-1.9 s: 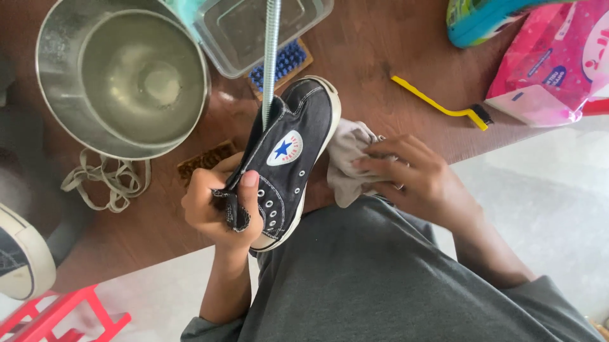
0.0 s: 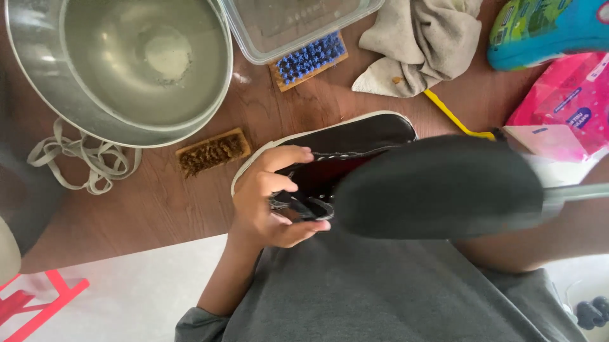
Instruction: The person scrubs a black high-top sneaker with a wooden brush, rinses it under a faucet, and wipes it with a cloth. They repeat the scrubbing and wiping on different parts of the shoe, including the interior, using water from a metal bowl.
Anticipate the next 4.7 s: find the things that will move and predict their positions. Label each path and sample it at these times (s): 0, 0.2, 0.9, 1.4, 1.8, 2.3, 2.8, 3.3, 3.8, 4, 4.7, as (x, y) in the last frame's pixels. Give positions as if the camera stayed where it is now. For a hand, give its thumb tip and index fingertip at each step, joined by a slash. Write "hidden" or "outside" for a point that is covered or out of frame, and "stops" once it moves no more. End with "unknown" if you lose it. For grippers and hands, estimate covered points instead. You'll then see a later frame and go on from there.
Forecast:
black high-top sneaker without laces: (324, 166) (330, 180) (366, 153) (324, 165) (324, 165) (324, 165) (324, 165) (324, 165) (335, 163) (331, 161) (317, 160)
black shoe tree with metal spring: hidden hidden (366, 168) (332, 214) (178, 224) (113, 202) (121, 188) (126, 190) stops
left hand: (331, 228)/(293, 187) (282, 270)/(284, 200) (265, 201)/(254, 174) (271, 274)/(220, 199) (210, 248)/(139, 236) (130, 232)/(103, 213) (120, 220)/(101, 204) (263, 222)/(256, 213) (306, 236)/(275, 205) (291, 206)/(262, 206) (256, 201)/(248, 187)

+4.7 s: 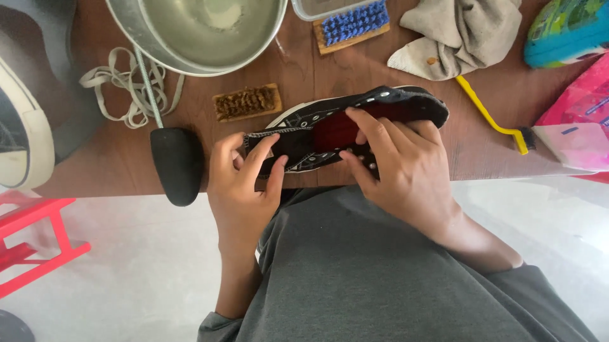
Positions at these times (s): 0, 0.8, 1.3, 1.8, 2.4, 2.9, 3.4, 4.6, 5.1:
wooden brush with brown bristles: (246, 103) (246, 103) (246, 103) (265, 101) (244, 111) outside outside (225, 1) outside
left hand: (280, 154)/(276, 137) (285, 162)/(266, 125) (238, 149)/(236, 133) (236, 116)/(252, 89) (208, 141)/(175, 122) (158, 19)/outside (187, 6)/outside (168, 7)/(178, 10) (168, 17)/outside
right hand: (345, 146)/(351, 114) (340, 156)/(339, 98) (325, 141)/(324, 131) (311, 140)/(310, 126) (299, 83)/(269, 10) (238, 6)/outside (246, 11)/outside (243, 10)/outside outside

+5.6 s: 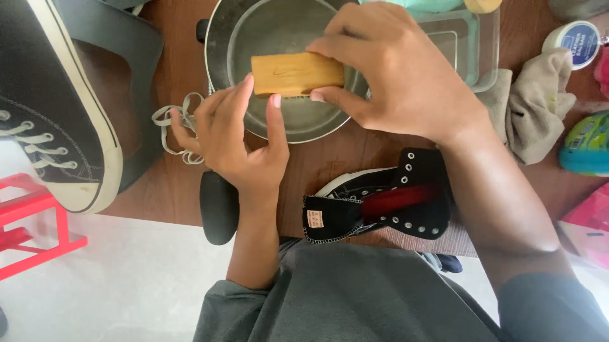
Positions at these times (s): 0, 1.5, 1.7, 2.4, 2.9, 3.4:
wooden brush with brown bristles: (297, 74) (300, 83) (307, 87) (471, 47) (460, 44) (445, 52)
left hand: (271, 92)/(252, 83) (275, 109)/(261, 82) (279, 115)/(269, 89) (431, 61)/(451, 24) (439, 48)/(441, 28) (411, 55)/(427, 34)
right hand: (308, 87)/(313, 51) (320, 93)/(311, 53) (325, 97)/(324, 49) (504, 62)/(505, 50) (469, 68)/(465, 29) (472, 67)/(463, 44)

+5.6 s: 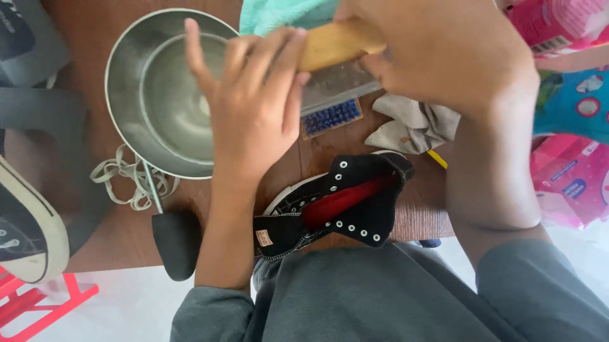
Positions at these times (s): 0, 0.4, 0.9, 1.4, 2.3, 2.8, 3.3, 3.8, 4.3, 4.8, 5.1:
black high-top sneaker without laces: (335, 203) (335, 203) (335, 203) (335, 203) (335, 203) (335, 203) (335, 203) (349, 191) stops
wooden brush with brown bristles: (340, 44) (344, 46) (341, 42) (346, 43) (360, 50) (364, 76) (369, 103) (323, 239) (301, 244) (315, 237) (316, 237)
left hand: (302, 63)/(304, 38) (302, 62)/(308, 40) (295, 61)/(304, 34) (295, 69)/(306, 31) (317, 76)/(315, 35) (342, 111)/(316, 78) (266, 221)/(267, 202) (271, 241)/(265, 246) (263, 242)/(285, 211) (258, 243)/(286, 211) (256, 246)/(284, 213)
right hand: (383, 49)/(353, 23) (382, 49)/(359, 19) (372, 51)/(353, 14) (386, 50)/(366, 11) (393, 62)/(411, 45) unknown

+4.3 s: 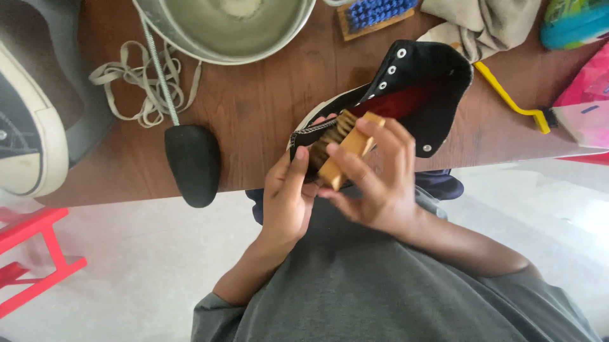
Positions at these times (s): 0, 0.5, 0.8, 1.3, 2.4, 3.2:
black high-top sneaker without laces: (385, 106) (393, 102) (390, 102) (388, 108) (397, 99) (381, 108)
wooden brush with brown bristles: (347, 149) (364, 142) (366, 141) (328, 162) (334, 144) (371, 125)
left hand: (302, 151)/(322, 125) (294, 156)/(322, 126) (293, 156)/(321, 125) (289, 161)/(315, 128) (247, 190)/(309, 124) (285, 144)/(292, 121)
right hand: (321, 192)/(338, 145) (329, 163)/(337, 140) (340, 153)/(345, 147) (308, 191)/(316, 161) (308, 182)/(312, 153) (339, 153)/(352, 127)

